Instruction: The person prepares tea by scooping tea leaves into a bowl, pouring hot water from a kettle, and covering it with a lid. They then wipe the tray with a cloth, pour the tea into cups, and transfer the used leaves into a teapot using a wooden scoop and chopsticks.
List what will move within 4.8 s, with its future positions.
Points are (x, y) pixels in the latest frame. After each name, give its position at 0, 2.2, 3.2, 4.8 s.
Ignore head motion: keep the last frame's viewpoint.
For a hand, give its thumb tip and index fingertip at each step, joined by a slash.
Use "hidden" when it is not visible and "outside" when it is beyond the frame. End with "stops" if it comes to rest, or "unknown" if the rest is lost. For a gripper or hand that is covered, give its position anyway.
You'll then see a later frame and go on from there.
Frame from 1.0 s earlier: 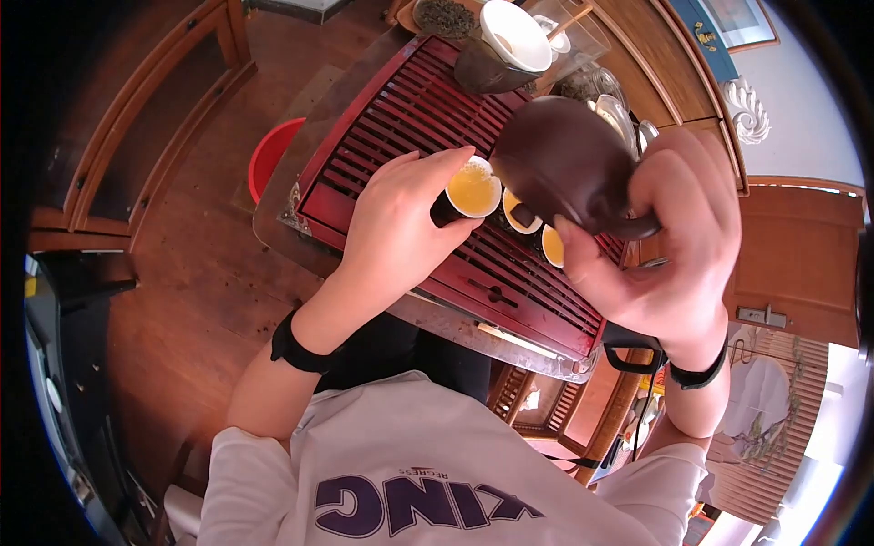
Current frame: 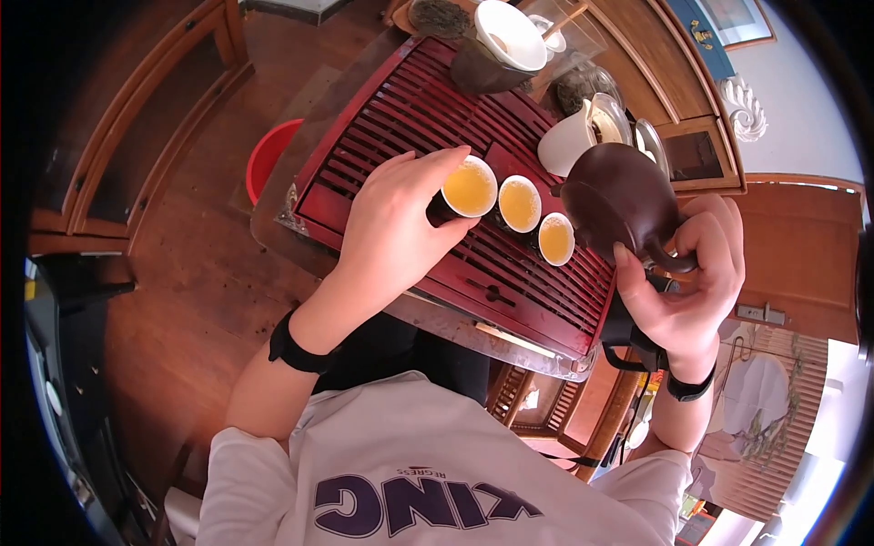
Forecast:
brown clay teapot: (621, 202) (629, 215) (654, 265) (668, 240)
right hand: (629, 247)/(681, 259) (638, 261)/(697, 283) (660, 279)/(645, 304) (632, 260)/(637, 252)

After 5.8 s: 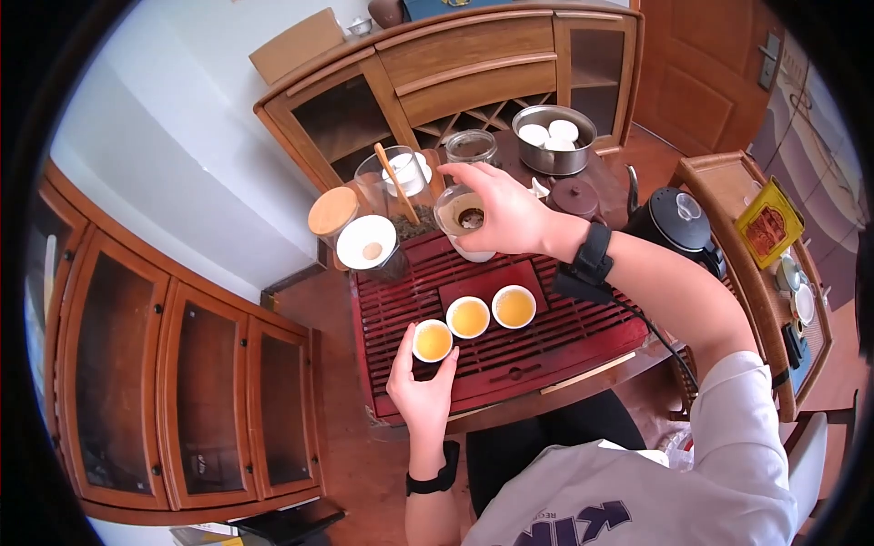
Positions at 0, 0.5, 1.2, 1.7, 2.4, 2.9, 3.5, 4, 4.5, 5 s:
small dark teacup with white inside: (432, 341) (431, 341) (428, 340) (427, 341) (429, 343) (412, 352) (406, 368) (406, 397) (435, 387) (445, 387)
small dark teacup with white inside: (467, 317) (467, 317) (467, 317) (467, 317) (467, 317) (467, 317) (452, 323) (449, 338) (588, 272) (591, 276)
white ceramic pitcher: (471, 246) (465, 242) (558, 288) (570, 301) stops
glass tea strainer: (464, 213) (460, 217) (566, 259) (575, 293) stops
left hand: (451, 350)/(410, 325) (449, 351)/(408, 324) (449, 349)/(410, 323) (448, 349)/(408, 323) (448, 354)/(408, 326) (436, 360)/(392, 334) (430, 377)/(385, 350) (434, 409)/(385, 375) (462, 401)/(414, 365) (470, 400)/(423, 363)
right hand: (462, 238)/(444, 170) (467, 247)/(447, 184) (572, 288)/(546, 212) (582, 327)/(563, 248) (550, 411)/(550, 390) (488, 359)/(473, 306) (471, 327)/(454, 298) (478, 344)/(458, 322) (602, 287)/(570, 239) (615, 288)/(582, 257)

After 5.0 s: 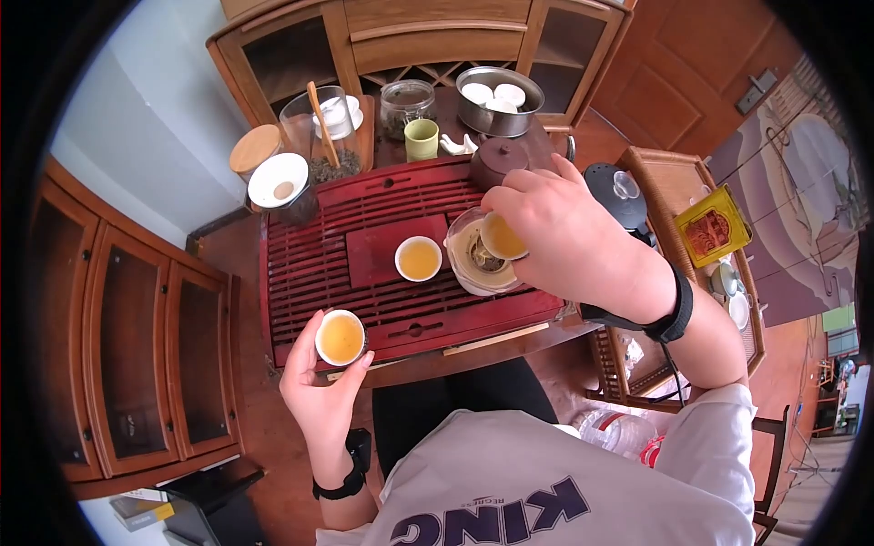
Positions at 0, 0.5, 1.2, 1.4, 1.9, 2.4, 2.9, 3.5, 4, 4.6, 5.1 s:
small dark teacup with white inside: (340, 339) (334, 342) (340, 337) (347, 321) (415, 252) (462, 230) (467, 221) (475, 217) (487, 219) (494, 207) (324, 263)
small dark teacup with white inside: (504, 235) (519, 226) (546, 211) (588, 255) (547, 288) (537, 288) stops
left hand: (366, 355)/(319, 311) (360, 359)/(314, 317) (365, 355)/(318, 311) (374, 343)/(328, 293) (439, 281)/(397, 213) (479, 260)/(451, 192) (458, 250)/(470, 184) (446, 235)/(485, 177) (460, 224)/(498, 198) (473, 218)/(507, 193) (352, 273)/(307, 234)
right hand: (530, 251)/(497, 213) (533, 218)/(500, 204) (547, 226)/(526, 177) (564, 271)/(599, 207) (529, 302)/(565, 246) (526, 298)/(555, 259) stops

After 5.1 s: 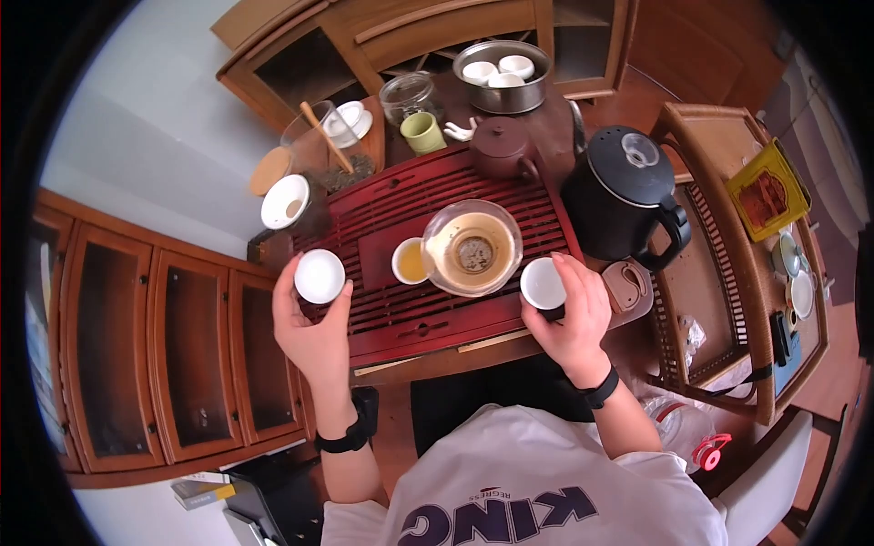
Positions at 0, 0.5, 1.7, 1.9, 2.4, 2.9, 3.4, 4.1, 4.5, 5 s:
small dark teacup with white inside: (318, 278) (322, 310) stops
small dark teacup with white inside: (544, 285) (388, 343) (353, 294) stops
small dark teacup with white inside: (411, 261) (411, 261) hidden hidden (376, 316) (387, 319) (382, 343) (470, 234) (478, 214) (463, 202)
left hand: (346, 284)/(300, 255) (340, 315)/(301, 296) (345, 316)/(308, 298) (346, 315)/(308, 299) (346, 314)/(308, 298) (344, 316)/(307, 297) stops
right hand: (534, 296)/(556, 254) (396, 363)/(369, 301) (418, 284)/(383, 233) (418, 284)/(396, 244) (413, 318)/(395, 296) (402, 334)/(392, 294) (391, 368)/(390, 302) (486, 257)/(473, 195) (504, 236)/(477, 178) (489, 207)/(451, 176)

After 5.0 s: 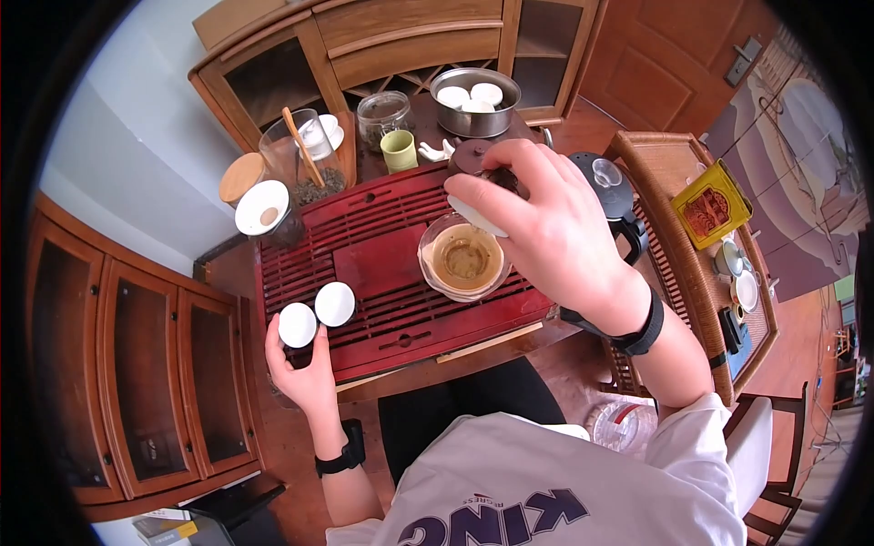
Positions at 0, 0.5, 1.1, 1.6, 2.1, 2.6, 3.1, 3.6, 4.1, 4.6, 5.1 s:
small dark teacup with white inside: (298, 328) (294, 326) (293, 326) (295, 325) (297, 323) (297, 320) (296, 320) (296, 321) (296, 310) (330, 299) (343, 268)
small dark teacup with white inside: (335, 304) (335, 304) (335, 304) (335, 304) (335, 304) (335, 304) (335, 304) (335, 304) (335, 304) (335, 304) (355, 284)
small dark teacup with white inside: (486, 205) (407, 322) (388, 301) (375, 290) (381, 281) stops
right hand: (497, 214)/(470, 183) (406, 346)/(385, 269) (397, 318)/(390, 265) (384, 317)/(378, 254) (455, 348)/(483, 314) (446, 289)/(470, 224) (455, 283)/(474, 216) (441, 300)/(488, 215) (439, 312)/(518, 211) (443, 312)/(511, 215) (442, 311)/(507, 216)

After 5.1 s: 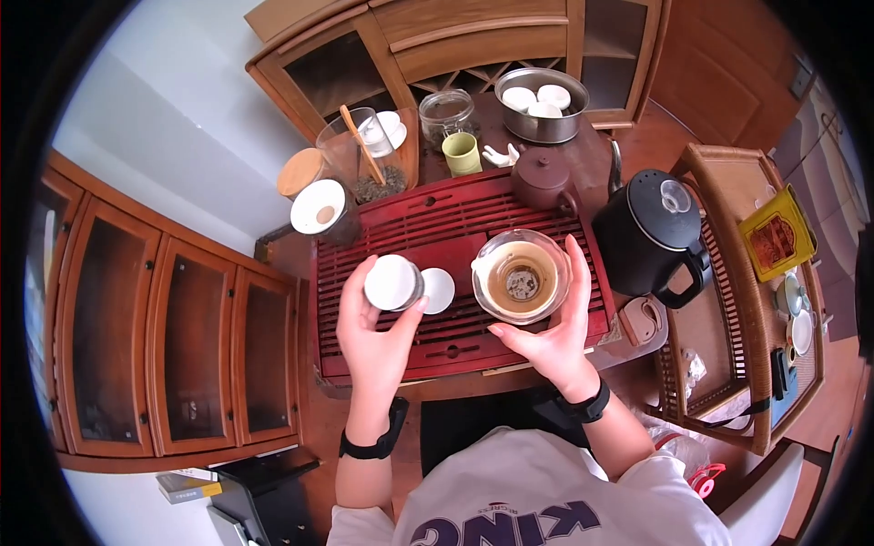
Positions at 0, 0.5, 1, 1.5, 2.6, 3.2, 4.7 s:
small dark teacup with white inside: (391, 281) (428, 283) (345, 271) (330, 278) stops
small dark teacup with white inside: (404, 295) (432, 302) (356, 285) (338, 292) stops
small dark teacup with white inside: (436, 291) (433, 310) (363, 292) (344, 299) stops
glass pitcher with white funnel strainer: (324, 212) (324, 212) (324, 212) (324, 212) (328, 210) (274, 188) (407, 295)
left hand: (419, 301)/(375, 257) (454, 310)/(414, 264) (377, 289)/(339, 261) (360, 296)/(322, 268) (350, 231)/(319, 187) (305, 204)/(254, 150) (433, 331)/(370, 270)

